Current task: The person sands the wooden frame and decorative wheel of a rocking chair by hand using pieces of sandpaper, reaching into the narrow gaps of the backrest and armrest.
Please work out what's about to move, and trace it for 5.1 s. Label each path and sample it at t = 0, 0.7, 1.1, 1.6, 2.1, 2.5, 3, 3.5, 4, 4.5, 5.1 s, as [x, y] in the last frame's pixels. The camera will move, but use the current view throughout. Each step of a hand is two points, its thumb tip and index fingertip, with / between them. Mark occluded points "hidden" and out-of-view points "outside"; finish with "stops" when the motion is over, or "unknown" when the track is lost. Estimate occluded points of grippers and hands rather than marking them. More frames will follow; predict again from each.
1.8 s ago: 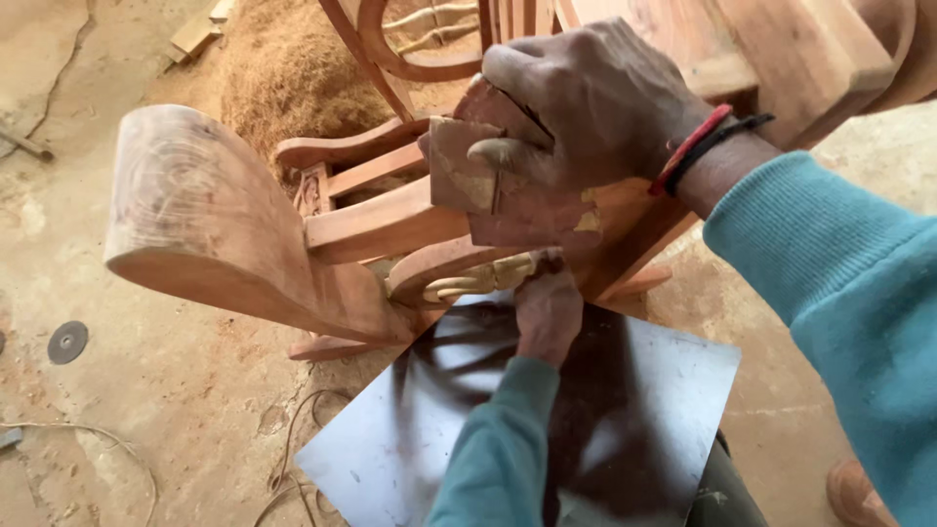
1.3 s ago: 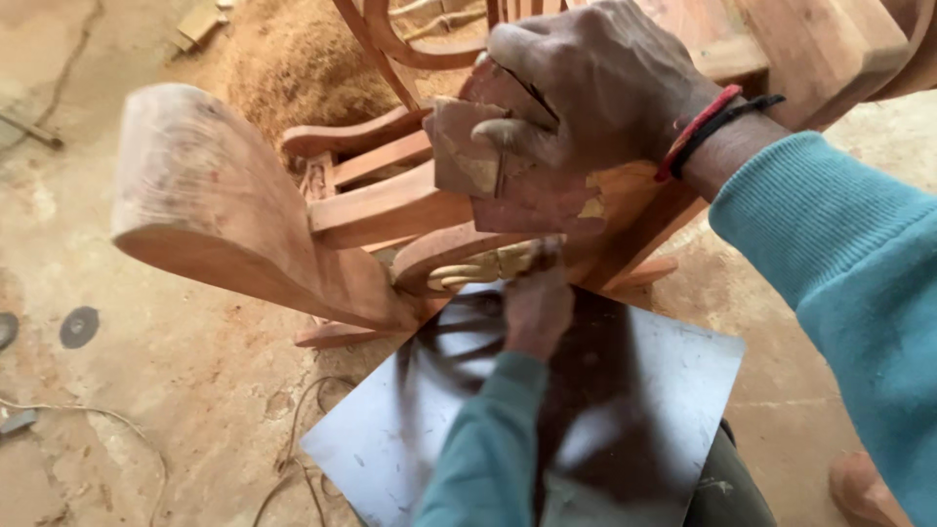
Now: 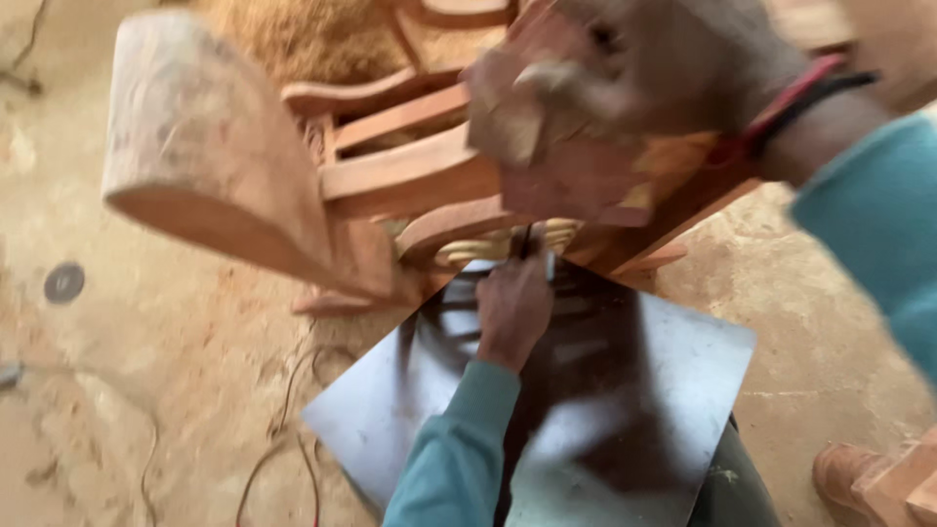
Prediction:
bunch of reddish sandpaper sheets: [556, 139] [546, 137] [539, 120] [529, 157] [529, 150] [525, 146] [518, 153] [519, 144] [524, 136] stops
small folded sandpaper piece: [524, 243] [496, 238] [497, 235] [514, 247] [517, 241] [526, 241] [510, 242] [506, 247] [429, 295] [451, 288] [486, 253]
left hand: [540, 276]/[533, 247] [513, 260]/[510, 237] [518, 263]/[514, 237] [525, 270]/[523, 260] [537, 268]/[535, 272] [538, 279]/[535, 249] [521, 264]/[520, 254] [523, 266]/[514, 239] [441, 330]/[424, 285] [460, 323]/[448, 279] [501, 286]/[491, 244]
right hand: [545, 86]/[573, 39] [544, 57]/[585, 19] [541, 50]/[559, 0] [554, 51]/[585, 28] [550, 59]/[574, 26] [552, 37]/[572, 11] [556, 51]/[583, 26] [570, 31]/[596, 4] [563, 41]/[589, 11] [556, 38]/[594, 13] [551, 30]/outside

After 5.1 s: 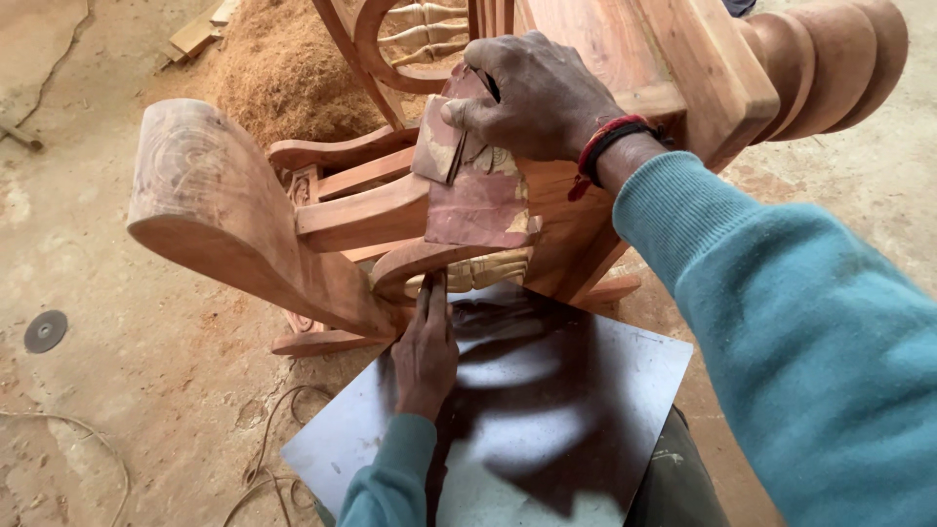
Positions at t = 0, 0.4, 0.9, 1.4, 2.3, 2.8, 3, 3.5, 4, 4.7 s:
bunch of reddish sandpaper sheets: [471, 179] [465, 178] [479, 159] [471, 162] [523, 311] [523, 311] [520, 309] [510, 309] [512, 308] [554, 352]
small folded sandpaper piece: [433, 283] [458, 279] [456, 268] [451, 268] [454, 272] [458, 271] [458, 269] [452, 269] [455, 270] [511, 319]
left hand: [446, 312]/[438, 275] [466, 311]/[468, 268] [463, 293]/[466, 270] [466, 283]/[463, 257] [468, 286]/[468, 266] [469, 297]/[472, 256] [467, 294]/[472, 255] [474, 304]/[464, 257] [470, 302]/[467, 259] [516, 324]/[513, 304]
right hand: [454, 106]/[480, 83] [452, 107]/[479, 86] [505, 115]/[522, 71] [508, 107]/[527, 83] [593, 192]/[626, 188] [549, 313]/[555, 307] [536, 296]/[535, 294] [531, 302]/[539, 296] [537, 291]/[537, 289] [565, 340]/[554, 334]

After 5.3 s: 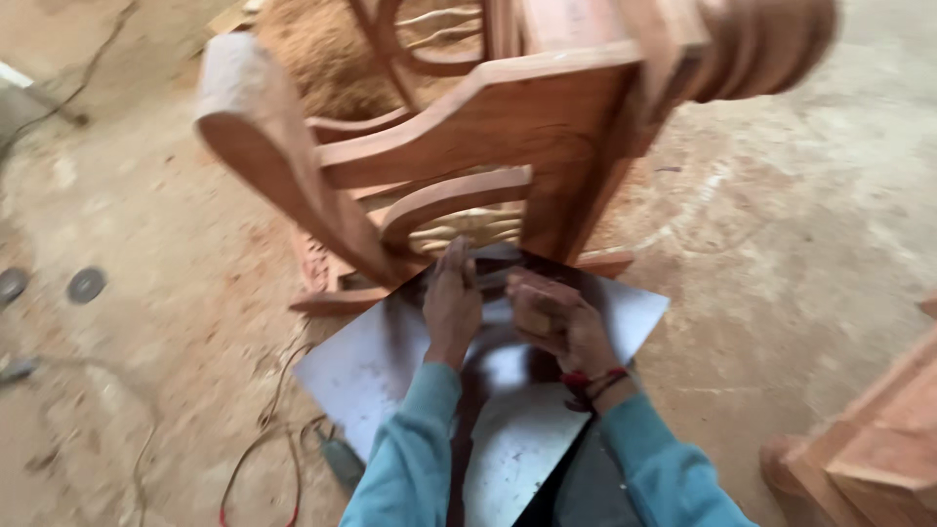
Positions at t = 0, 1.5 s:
bunch of reddish sandpaper sheets: [542, 309] [555, 274]
small folded sandpaper piece: [466, 259] [509, 231]
left hand: [469, 257]/[462, 233] [513, 249]/[514, 222]
right hand: [544, 297]/[530, 286] [565, 261]/[557, 266]

